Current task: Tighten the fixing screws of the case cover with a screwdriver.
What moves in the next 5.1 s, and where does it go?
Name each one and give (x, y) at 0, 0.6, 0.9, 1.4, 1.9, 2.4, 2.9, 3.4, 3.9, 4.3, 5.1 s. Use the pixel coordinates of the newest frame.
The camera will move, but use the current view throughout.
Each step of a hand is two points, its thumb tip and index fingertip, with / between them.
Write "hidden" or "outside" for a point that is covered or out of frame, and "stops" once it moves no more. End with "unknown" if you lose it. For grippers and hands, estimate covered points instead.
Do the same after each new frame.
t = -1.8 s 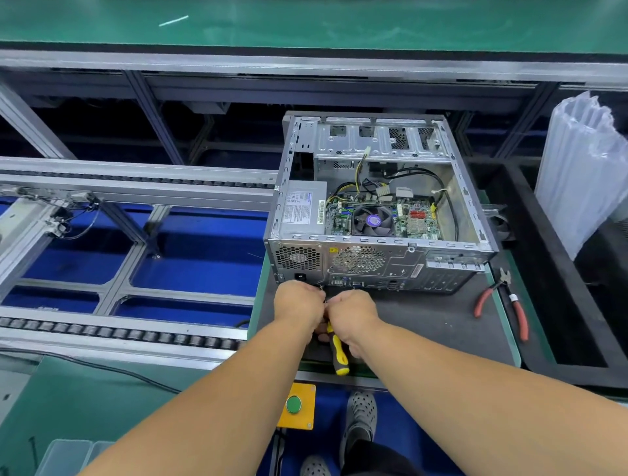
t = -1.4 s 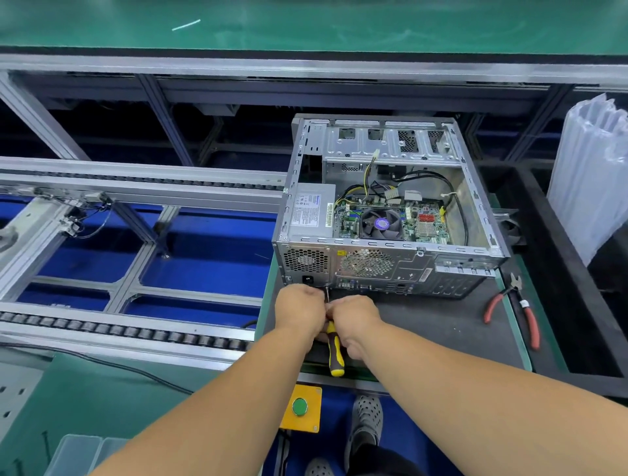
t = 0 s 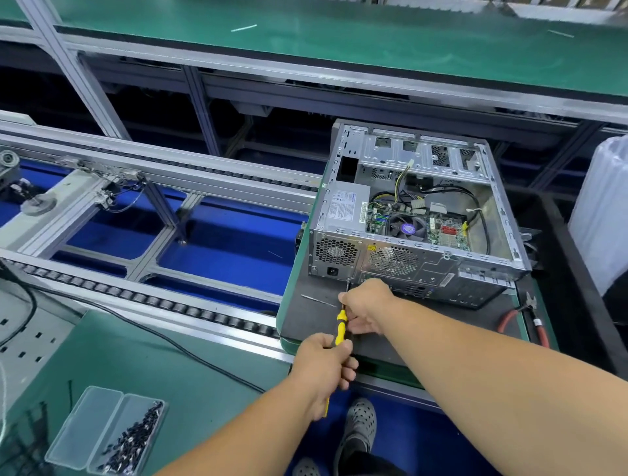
yellow and black screwdriver: (341, 326) (340, 326) (336, 321) (335, 326) (333, 330) (349, 333) (360, 326) (362, 326) (359, 329) (359, 312) (358, 311)
left hand: (345, 343)/(347, 349) (349, 347)/(343, 350) (337, 335)/(353, 344) (334, 335)/(350, 337) (335, 329)/(345, 329) (339, 328)/(335, 311) (346, 324)/(343, 308) (345, 318)/(350, 312) (345, 313)/(354, 312) (345, 317)/(344, 314) (352, 308)/(348, 297)
right hand: (343, 299)/(345, 308) (342, 300)/(350, 307) (342, 297)/(345, 306) (355, 278)/(355, 294) (345, 241)/(345, 201) (348, 241)/(345, 200) (348, 241)/(346, 200) (352, 245)/(346, 199) (357, 251)/(347, 200) (357, 249)/(346, 198) (362, 251)/(346, 200)

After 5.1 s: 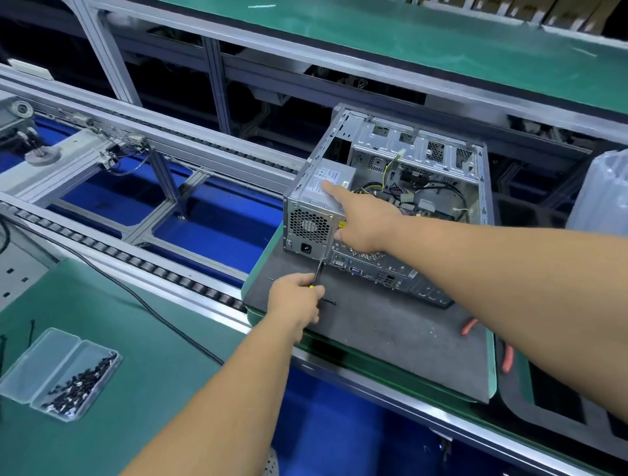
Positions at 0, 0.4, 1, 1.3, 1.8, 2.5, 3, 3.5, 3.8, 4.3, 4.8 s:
yellow and black screwdriver: (314, 283) (310, 296) (308, 280) (331, 241) (553, 258) (515, 282) (495, 277) (496, 273) stops
left hand: (318, 287)/(316, 277) (314, 286)/(320, 279) (303, 293)/(313, 284) (329, 220)/(339, 214) (448, 190)/(458, 181) (549, 212)/(569, 204) (543, 218)/(567, 211) (609, 271)/outside outside outside outside
right hand: (335, 231)/(326, 178) (338, 229)/(326, 178) (335, 232)/(326, 178) (356, 220)/(359, 189) (541, 270)/(545, 245) (513, 293)/(523, 277) (503, 290)/(497, 271) (610, 346)/(610, 332) outside outside outside

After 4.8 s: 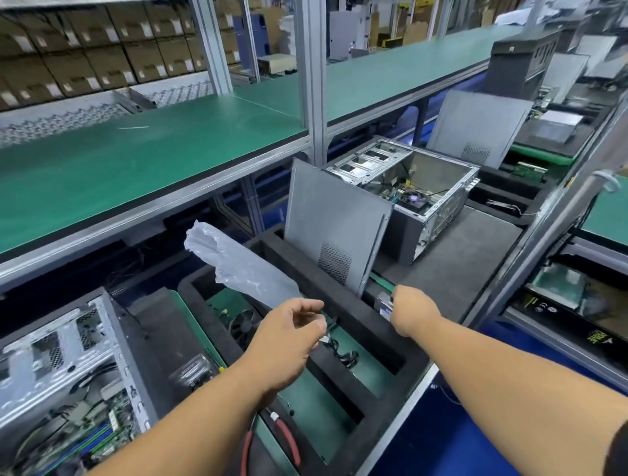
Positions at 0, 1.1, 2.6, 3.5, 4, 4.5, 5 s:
yellow and black screwdriver: (223, 370) (223, 370) (223, 370) (223, 370) (223, 370) (227, 378) (251, 346)
hard drive with green circuit board: (387, 306) (48, 449) (84, 400) (93, 380) (76, 388) stops
left hand: (323, 322)/(323, 306) outside/(62, 426) (76, 401)/(91, 397) (63, 400)/(66, 398) (35, 430)/(25, 414) (150, 399)/(161, 387) (108, 411)/(112, 393)
right hand: (402, 312)/(400, 306) (57, 463)/(59, 435) (52, 449)/(97, 402) (274, 371)/(261, 365) (284, 414)/(275, 411) (228, 393)/(229, 376) (259, 345)/(249, 339)

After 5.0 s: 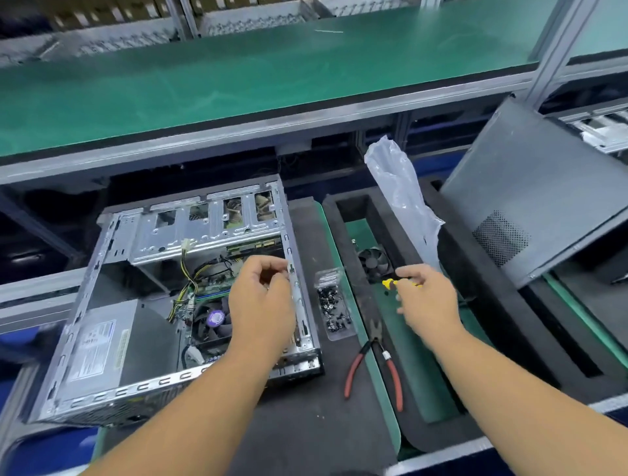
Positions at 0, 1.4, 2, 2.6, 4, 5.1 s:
yellow and black screwdriver: (392, 284) (400, 281) (383, 302) (370, 296) (430, 302) (388, 307)
left hand: (279, 277)/(289, 264) (344, 287)/(341, 253) (263, 261)/(284, 259) (249, 289)/(260, 275) (338, 287)/(337, 286) (330, 223)/(331, 245)
right hand: (401, 286)/(392, 276) (431, 287)/(408, 273) (401, 302)/(385, 296) (384, 297)/(367, 291) (451, 306)/(433, 296) (403, 310)/(391, 309)

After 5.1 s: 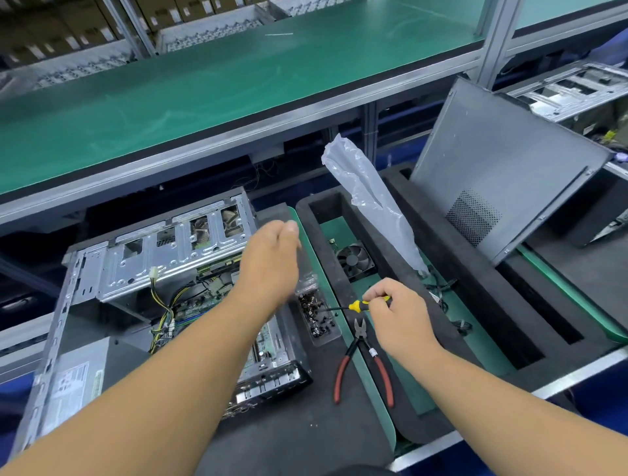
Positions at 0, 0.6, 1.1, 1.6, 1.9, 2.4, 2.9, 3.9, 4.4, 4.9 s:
yellow and black screwdriver: (363, 305) (361, 297) (383, 277) (355, 256) (313, 228) (234, 198) (211, 192) (217, 206) (216, 207) (216, 216)
left hand: (290, 231)/(294, 253) (263, 273)/(272, 273) (317, 284)/(321, 281) (286, 270)/(282, 288) (249, 254)/(234, 278) (212, 243)/(209, 263) (187, 237)/(187, 261) (221, 272)/(212, 277) stops
right hand: (379, 305)/(366, 306) (377, 296)/(360, 291) (415, 280)/(389, 266) (390, 255)/(364, 244) (346, 218)/(320, 219) (248, 168)/(232, 184) (212, 158)/(196, 171) (212, 181)/(203, 191) (213, 181)/(199, 190) (190, 192)/(197, 186)

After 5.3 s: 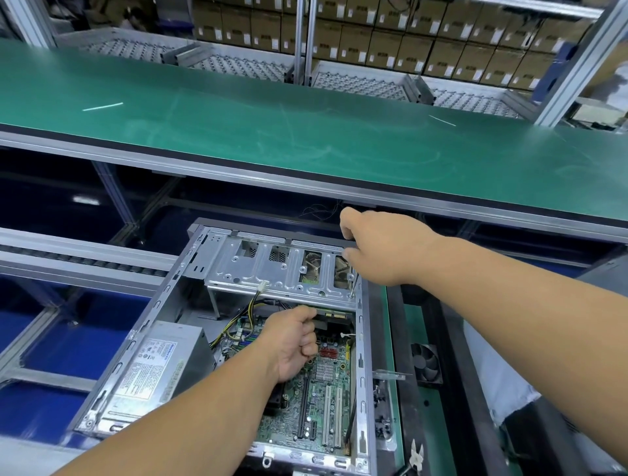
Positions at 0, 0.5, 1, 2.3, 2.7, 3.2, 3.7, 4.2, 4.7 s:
yellow and black screwdriver: (356, 278) (357, 269) (355, 267) (356, 268) (357, 266) (361, 261) stops
right hand: (351, 245)/(355, 237) (347, 243)/(358, 233) (352, 244)/(352, 235) (357, 246)/(352, 242) (353, 246)/(353, 240) (368, 250)/(349, 243) (369, 253)/(350, 245) (361, 248)/(355, 241) (367, 249)/(358, 246)

